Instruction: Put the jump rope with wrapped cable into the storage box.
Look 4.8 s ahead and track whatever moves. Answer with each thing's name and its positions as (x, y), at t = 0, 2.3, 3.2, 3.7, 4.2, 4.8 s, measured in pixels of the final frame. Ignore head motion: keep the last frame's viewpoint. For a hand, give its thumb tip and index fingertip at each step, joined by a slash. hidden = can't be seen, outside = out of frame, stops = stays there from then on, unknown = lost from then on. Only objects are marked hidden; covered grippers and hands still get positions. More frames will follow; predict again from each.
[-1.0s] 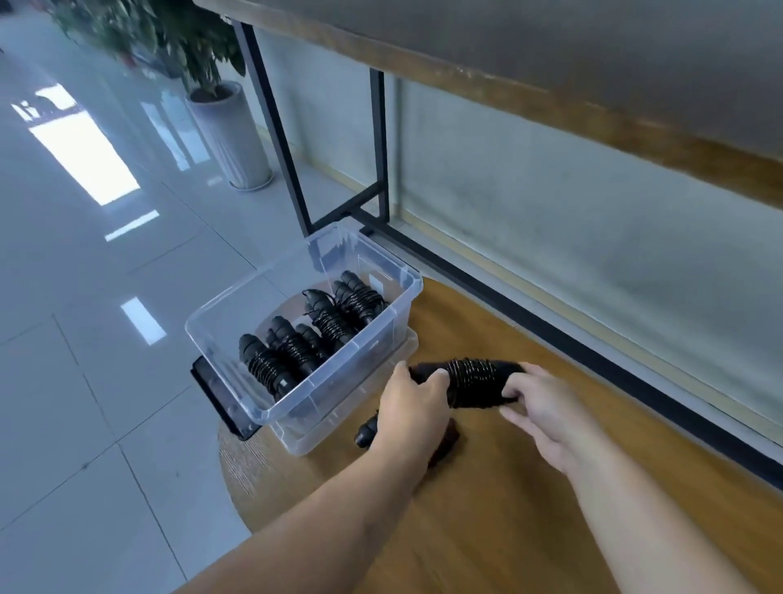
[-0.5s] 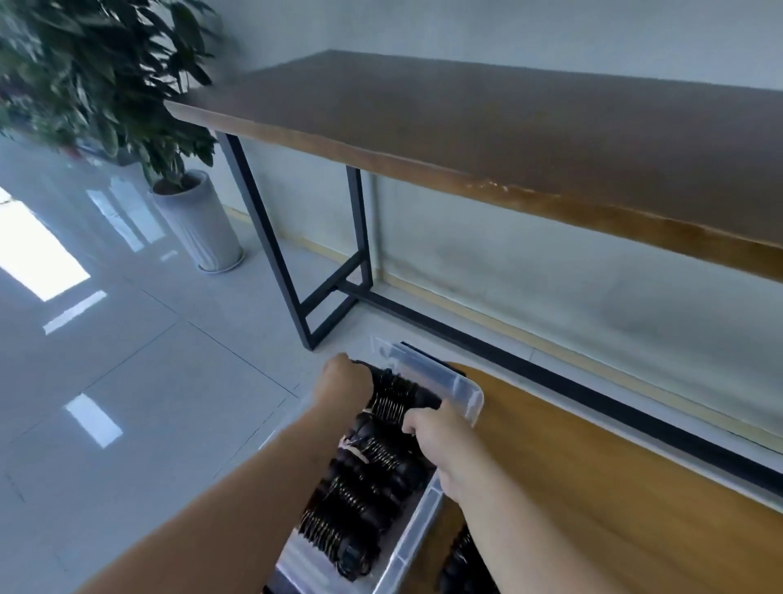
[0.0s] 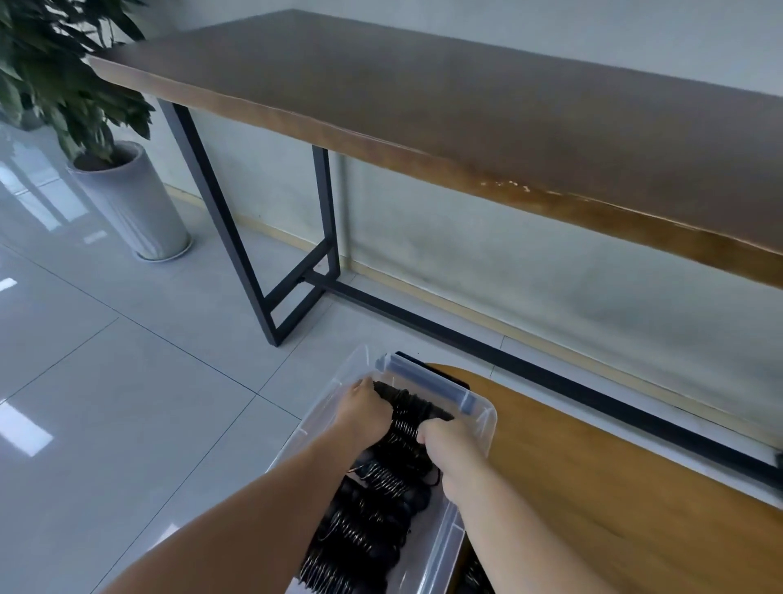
black jump rope with wrapped cable: hidden outside (495, 507) (391, 493) (391, 474) (395, 470)
left hand: (370, 403)/(372, 385) outside (431, 499)/(440, 460) (338, 454)/(359, 429) (357, 436)/(351, 412) (354, 450)/(355, 417)
right hand: (426, 443)/(444, 429) (566, 593)/(543, 544) (522, 514)/(514, 467) (419, 506)/(426, 467) (419, 490)/(426, 466) (413, 474)/(430, 446)

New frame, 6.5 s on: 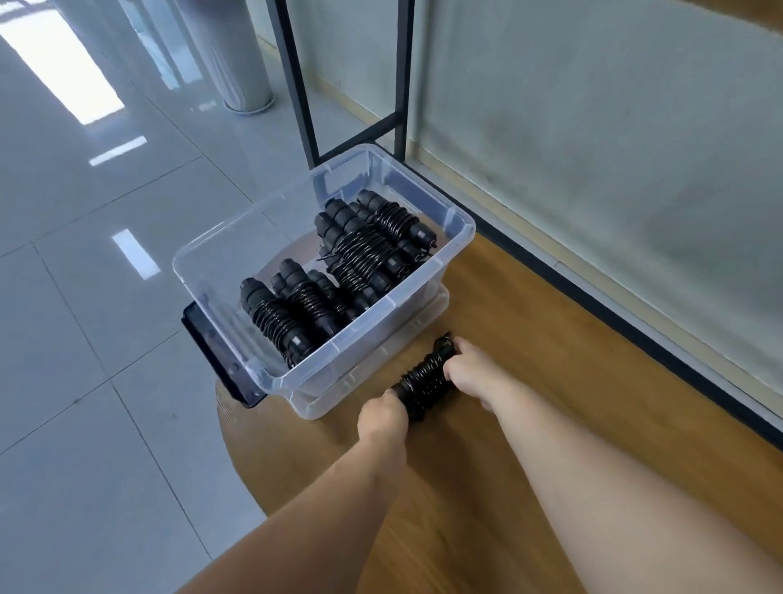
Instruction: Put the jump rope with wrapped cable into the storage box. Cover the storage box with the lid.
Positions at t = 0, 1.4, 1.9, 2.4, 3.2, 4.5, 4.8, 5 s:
black jump rope with wrapped cable: (425, 382) (311, 240) (304, 270) (314, 280) (324, 274) stops
clear plastic storage box: (325, 272) (325, 272) (325, 272) (325, 272) (325, 272) (353, 284) (381, 280) (422, 287)
left hand: (387, 399)/(397, 404) (279, 182)/(275, 208) (282, 231)/(292, 246) (284, 253)/(289, 259) (287, 202)/(300, 222) (212, 295)/(212, 302) (221, 261)/(225, 269) (261, 234)/(267, 244)
right hand: (451, 371)/(450, 338) (314, 278)/(355, 278) (314, 298)/(339, 291) (319, 289)/(346, 290) (362, 201)/(344, 214) (437, 199)/(434, 207) (485, 209)/(486, 227) (554, 237)/(553, 263)

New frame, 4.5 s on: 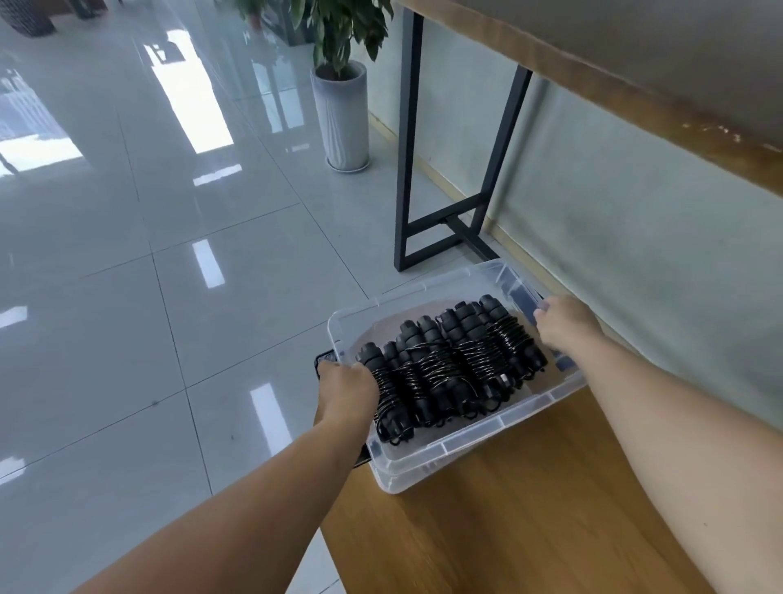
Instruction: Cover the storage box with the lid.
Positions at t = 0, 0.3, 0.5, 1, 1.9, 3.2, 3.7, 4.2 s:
clear plastic storage box: (450, 370) (477, 372) (517, 388) (658, 540) outside outside stops
clear lid with black handle: (414, 473) (414, 473) (414, 473) (414, 473) (414, 473) (434, 384) (430, 388) (472, 353)
left hand: (348, 369)/(342, 371) (365, 344)/(361, 348) (406, 332)/(406, 338) (567, 408)/(571, 397) (614, 507)/(624, 532) (361, 385)/(350, 398) (367, 399)/(349, 414) (384, 356)/(383, 344)
right hand: (547, 315)/(543, 322) (598, 340)/(596, 354) (671, 386)/(667, 410) outside outside (507, 348)/(507, 352) (494, 361)/(507, 355) (569, 348)/(571, 342)

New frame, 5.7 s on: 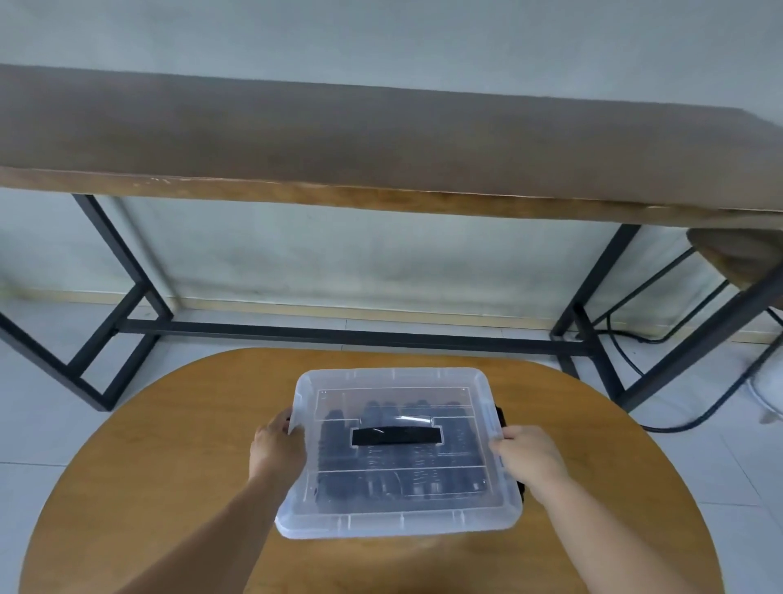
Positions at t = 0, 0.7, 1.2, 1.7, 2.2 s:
left hand: (290, 423)/(298, 404) (296, 425)/(295, 426) (300, 426)/(264, 437) (294, 427)/(293, 443) (291, 430)/(287, 430)

